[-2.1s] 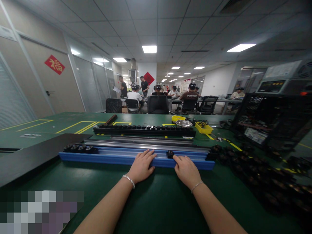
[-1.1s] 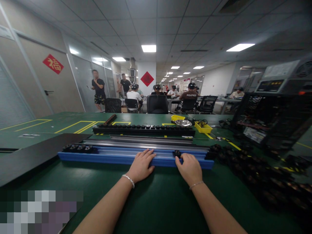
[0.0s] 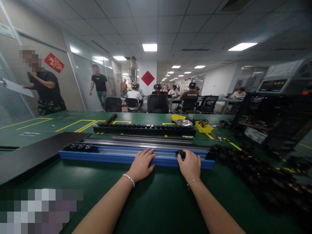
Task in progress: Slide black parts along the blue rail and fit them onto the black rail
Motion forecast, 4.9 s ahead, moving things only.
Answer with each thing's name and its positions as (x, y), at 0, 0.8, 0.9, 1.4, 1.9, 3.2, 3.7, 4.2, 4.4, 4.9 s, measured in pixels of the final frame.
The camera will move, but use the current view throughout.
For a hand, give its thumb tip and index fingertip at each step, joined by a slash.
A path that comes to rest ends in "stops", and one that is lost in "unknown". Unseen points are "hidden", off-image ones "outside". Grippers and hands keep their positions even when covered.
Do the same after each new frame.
small black plastic part: (181, 154) (181, 154) (181, 154) (181, 154) (182, 154) (189, 155) (189, 154) (192, 155) stops
right hand: (180, 155)/(182, 153) (180, 154)/(182, 152) (180, 155)/(182, 152) (180, 155)/(183, 152) (180, 154)/(183, 153) (187, 155)/(190, 152) (187, 154)/(190, 153) (190, 155)/(194, 153) stops

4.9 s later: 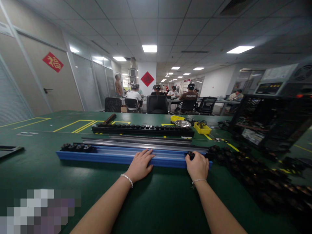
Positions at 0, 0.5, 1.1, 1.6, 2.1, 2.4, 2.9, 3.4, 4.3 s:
small black plastic part: (191, 155) (192, 156) (194, 155) (195, 155) (197, 156) (198, 156) (201, 156) (203, 156) (211, 157)
right hand: (188, 155)/(192, 154) (190, 155)/(193, 153) (192, 156)/(196, 154) (192, 155)/(197, 154) (195, 156)/(199, 154) (196, 156)/(199, 154) (198, 156)/(202, 154) (201, 156)/(204, 154) (207, 156)/(211, 155)

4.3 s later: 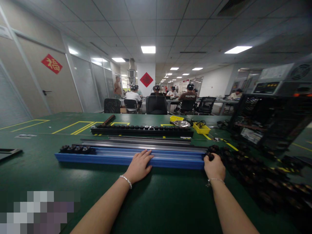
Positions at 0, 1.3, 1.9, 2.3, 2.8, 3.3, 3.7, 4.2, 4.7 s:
small black plastic part: (210, 157) (226, 164) hidden hidden hidden hidden hidden hidden hidden
small black plastic part: (89, 150) (89, 150) (89, 150) (89, 150) (89, 150) (90, 149) (91, 149) (98, 150) (101, 151)
left hand: (150, 166)/(154, 157) (150, 166)/(154, 156) (145, 157)/(146, 147) (96, 148)/(84, 144) (93, 150)/(84, 152) (95, 150)/(86, 152) (98, 150)/(88, 152) (102, 151)/(95, 152) (104, 152)/(98, 152)
right hand: (206, 156)/(210, 155) (224, 165)/(226, 162) (196, 155)/(194, 150) (195, 156)/(192, 151) stops

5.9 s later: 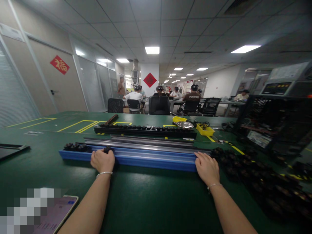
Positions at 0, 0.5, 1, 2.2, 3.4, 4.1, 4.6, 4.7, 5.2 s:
small black plastic part: (107, 150) (109, 150) (110, 151) (113, 150) (117, 151) (119, 151) (121, 151) (121, 151) (124, 151)
left hand: (109, 150)/(104, 151) (111, 150)/(106, 151) (112, 150)/(107, 151) (115, 151)/(110, 151) (119, 151)/(114, 152) (120, 152)/(116, 152) (122, 152)/(117, 152) (122, 152)/(118, 153) (124, 152)/(120, 153)

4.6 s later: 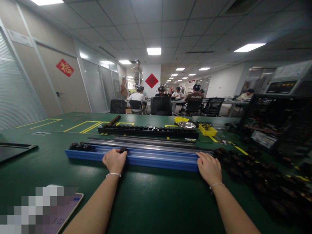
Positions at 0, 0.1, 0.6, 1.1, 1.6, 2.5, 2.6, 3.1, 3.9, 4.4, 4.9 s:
small black plastic part: (123, 151) (124, 151) (126, 151) (128, 151) (129, 151) (132, 152) (132, 152) (134, 152) (135, 152) (136, 152) (137, 152)
left hand: (124, 151)/(120, 152) (125, 151)/(121, 152) (127, 152)/(123, 153) (129, 152)/(124, 152) (130, 152)/(126, 153) (133, 152)/(128, 153) (134, 152)/(129, 153) (135, 152)/(130, 153) (136, 151)/(132, 153) stops

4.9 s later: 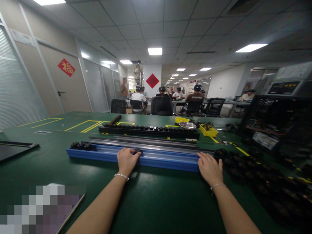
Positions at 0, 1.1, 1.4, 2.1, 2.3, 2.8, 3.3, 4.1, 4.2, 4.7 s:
small black plastic part: (138, 152) (141, 152) (142, 152) (143, 152) (144, 152) (145, 153) (146, 153) (148, 153) stops
left hand: (138, 152)/(134, 153) (141, 152)/(137, 154) (142, 152)/(138, 153) (143, 153)/(139, 153) (143, 153)/(139, 153) (144, 153)/(140, 153) (145, 154)/(141, 154) (146, 155)/(144, 156) stops

